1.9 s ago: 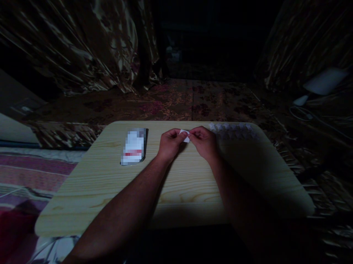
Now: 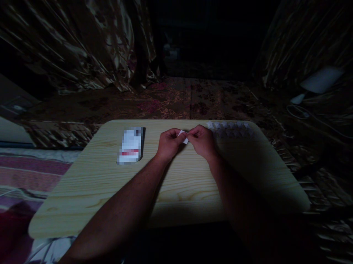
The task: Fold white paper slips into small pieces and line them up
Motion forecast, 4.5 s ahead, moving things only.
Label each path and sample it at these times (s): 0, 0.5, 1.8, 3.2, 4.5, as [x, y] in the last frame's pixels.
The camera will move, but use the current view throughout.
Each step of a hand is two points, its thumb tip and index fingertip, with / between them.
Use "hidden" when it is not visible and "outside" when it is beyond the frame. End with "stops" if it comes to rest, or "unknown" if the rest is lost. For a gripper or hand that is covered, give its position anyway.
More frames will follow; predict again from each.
small white paper slip: [184, 136] [185, 137] [184, 136] [184, 138] [186, 144]
left hand: [187, 134]/[185, 136] [187, 135]/[185, 135] [184, 133]/[183, 134] [183, 133]/[181, 134] [185, 139]/[182, 143]

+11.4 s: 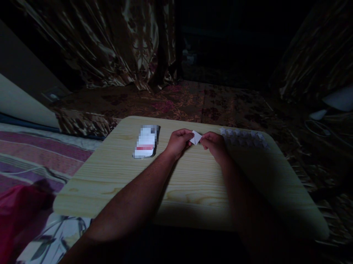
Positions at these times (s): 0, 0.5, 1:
right hand: [201, 140]/[201, 140] [200, 139]/[202, 138] [204, 133]/[204, 135]

